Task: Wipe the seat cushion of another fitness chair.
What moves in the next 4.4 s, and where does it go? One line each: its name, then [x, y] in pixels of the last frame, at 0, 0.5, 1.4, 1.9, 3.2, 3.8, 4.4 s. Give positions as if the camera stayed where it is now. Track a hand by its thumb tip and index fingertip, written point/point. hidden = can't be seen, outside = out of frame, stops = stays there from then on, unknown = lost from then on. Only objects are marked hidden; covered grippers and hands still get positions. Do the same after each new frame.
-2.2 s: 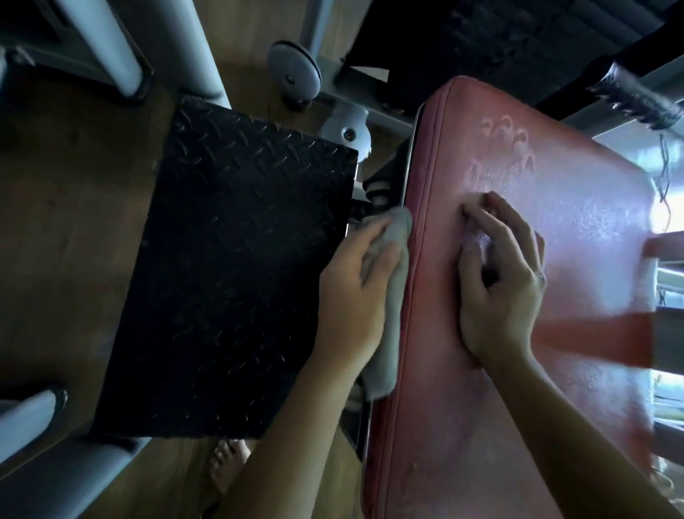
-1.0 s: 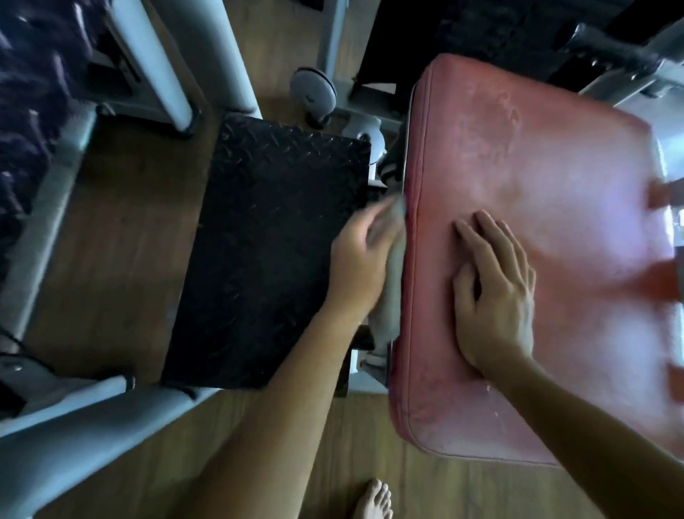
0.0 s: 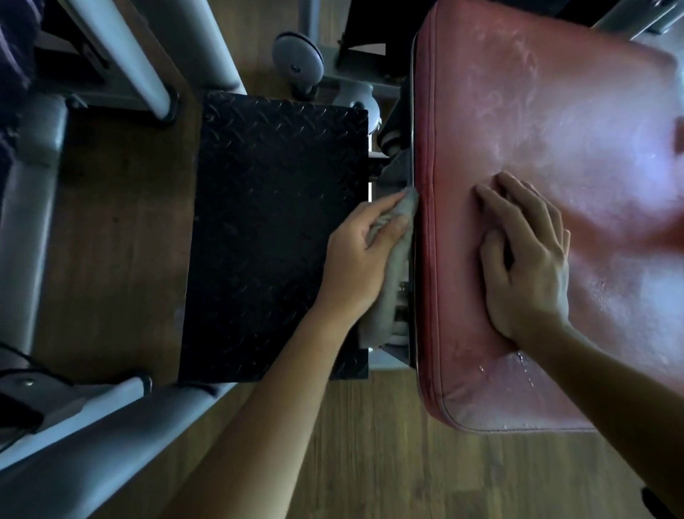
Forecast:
gray cleaning cloth: [390, 270] [407, 298] [411, 349] [432, 430] [493, 391] [519, 409] [513, 442]
left hand: [400, 217]/[402, 195] [404, 247]/[403, 220] [413, 304]/[406, 271] [447, 391]/[436, 345] [560, 403]/[561, 368] [560, 431]/[546, 361] [471, 368]/[500, 365]
right hand: [496, 230]/[487, 187] [496, 230]/[489, 185] [498, 234]/[488, 189] [583, 356]/[556, 322] [669, 390]/[653, 338] [650, 468]/[649, 429] [528, 461]/[562, 411]

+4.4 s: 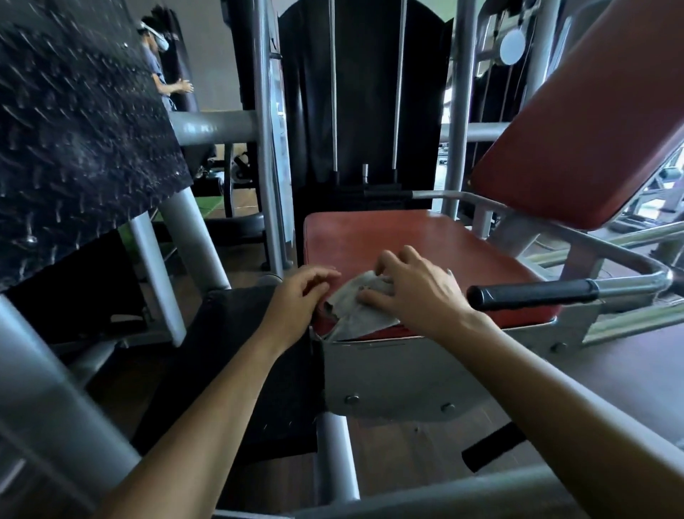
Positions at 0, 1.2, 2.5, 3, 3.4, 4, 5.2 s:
gray cleaning cloth: [361, 306] [409, 331] [408, 332] [442, 333] [409, 332] [447, 331] [433, 332]
left hand: [326, 283]/[342, 277] [342, 287]/[357, 284] stops
right hand: [354, 290]/[373, 273] [398, 332]/[403, 309] [404, 327]/[411, 330] [436, 325]/[440, 320] [400, 324]/[407, 318] [437, 320]/[443, 318] [425, 325]/[431, 329]

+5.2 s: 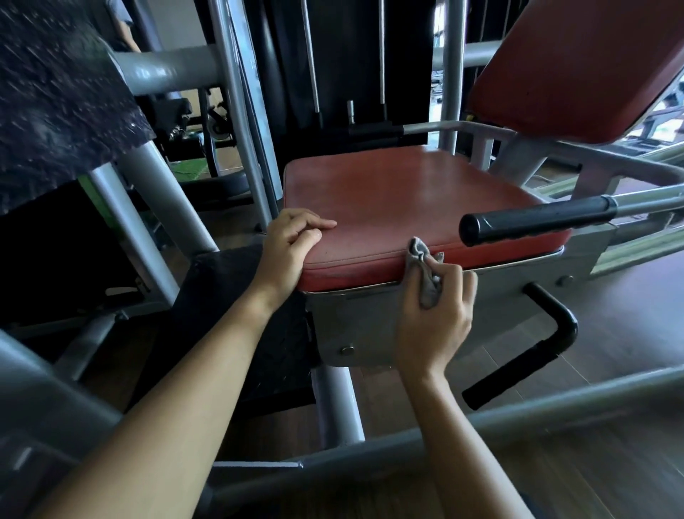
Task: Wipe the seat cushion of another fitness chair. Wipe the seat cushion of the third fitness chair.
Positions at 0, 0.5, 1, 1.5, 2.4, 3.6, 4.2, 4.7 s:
gray cleaning cloth: [424, 273] [367, 180] [371, 204] [382, 198] [372, 203] hidden hidden hidden
left hand: [318, 231]/[336, 227] [317, 230]/[332, 226] [323, 216]/[334, 215] [318, 225]/[325, 213] [326, 213]/[322, 214] unknown
right hand: [416, 266]/[423, 270] [353, 182]/[364, 173] [359, 199]/[366, 198] [368, 199]/[381, 193] [362, 205]/[373, 202] unknown

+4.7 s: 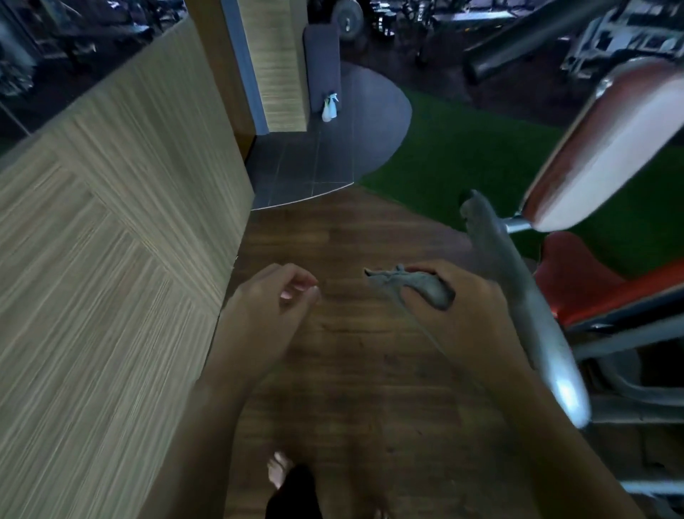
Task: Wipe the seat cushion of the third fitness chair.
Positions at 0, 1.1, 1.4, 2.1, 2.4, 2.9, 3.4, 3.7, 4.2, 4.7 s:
gray cleaning cloth: [419, 286] [465, 109] [518, 113] [569, 153] [586, 224] [586, 260] [590, 256] [558, 268] [561, 269] [569, 269]
left hand: [317, 290]/[318, 287] [415, 80]/[417, 87] [485, 87]/[486, 91] [569, 138]/[567, 142] [585, 215]/[588, 221] [583, 232]/[587, 239] [577, 228]/[583, 236] [577, 240]/[580, 244] [582, 243]/[582, 246] [588, 242]/[589, 247]
right hand: [401, 285]/[402, 269] [459, 108]/[466, 101] [515, 114]/[522, 107] [570, 151]/[576, 151] [591, 219]/[597, 223] [589, 255]/[595, 262] [591, 254]/[598, 255] [555, 267]/[563, 267] [561, 265]/[566, 268] [567, 268]/[577, 270]

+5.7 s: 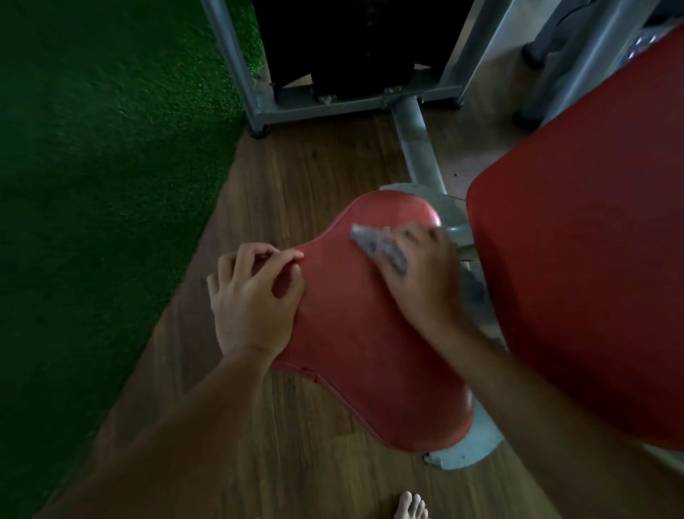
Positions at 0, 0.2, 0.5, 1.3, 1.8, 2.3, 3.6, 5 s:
gray cleaning cloth: [385, 248] [380, 255] [377, 251] [369, 320] [392, 187] [366, 254] [370, 283] [294, 389]
left hand: [293, 271]/[294, 257] [292, 272]/[291, 256] [292, 269]/[291, 254] [287, 271]/[290, 254] [284, 271]/[291, 253] [285, 271]/[292, 254] [291, 314]/[308, 319] [301, 331]/[307, 328]
right hand: [384, 250]/[389, 240] [381, 254]/[383, 244] [381, 253]/[385, 244] [363, 323]/[358, 299] [390, 183]/[392, 175] [368, 262]/[376, 240] [365, 290]/[359, 273] [294, 390]/[298, 392]

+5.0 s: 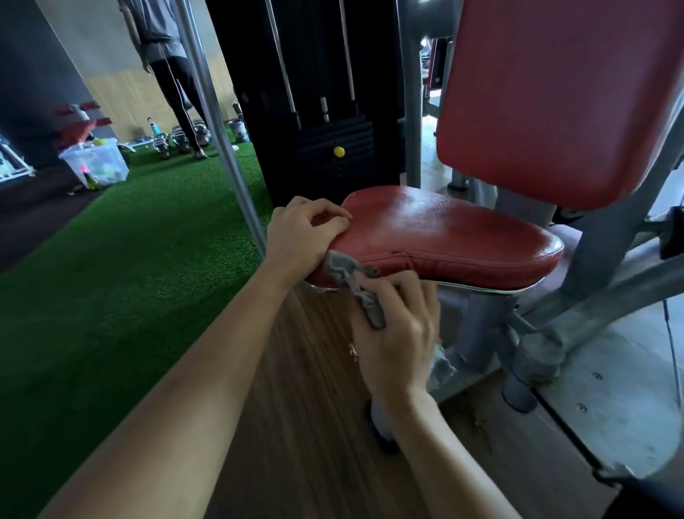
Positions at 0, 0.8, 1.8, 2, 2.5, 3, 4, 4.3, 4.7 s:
gray cleaning cloth: [359, 287] [410, 272] [397, 263] [395, 274] [455, 289] [497, 295] [545, 294] [544, 299] [559, 290]
left hand: [348, 214]/[353, 215] [347, 214]/[352, 214] [346, 217]/[353, 216] [349, 218]/[355, 218] [367, 225]/[352, 214] [373, 218]/[351, 211] [376, 216]/[379, 210] stops
right hand: [360, 292]/[365, 287] [398, 267]/[410, 262] [389, 254]/[390, 239] [382, 267]/[385, 256] [445, 275]/[449, 266] [481, 277]/[486, 277] [535, 276]/[538, 287] [537, 281]/[538, 296] [549, 272]/[552, 286]

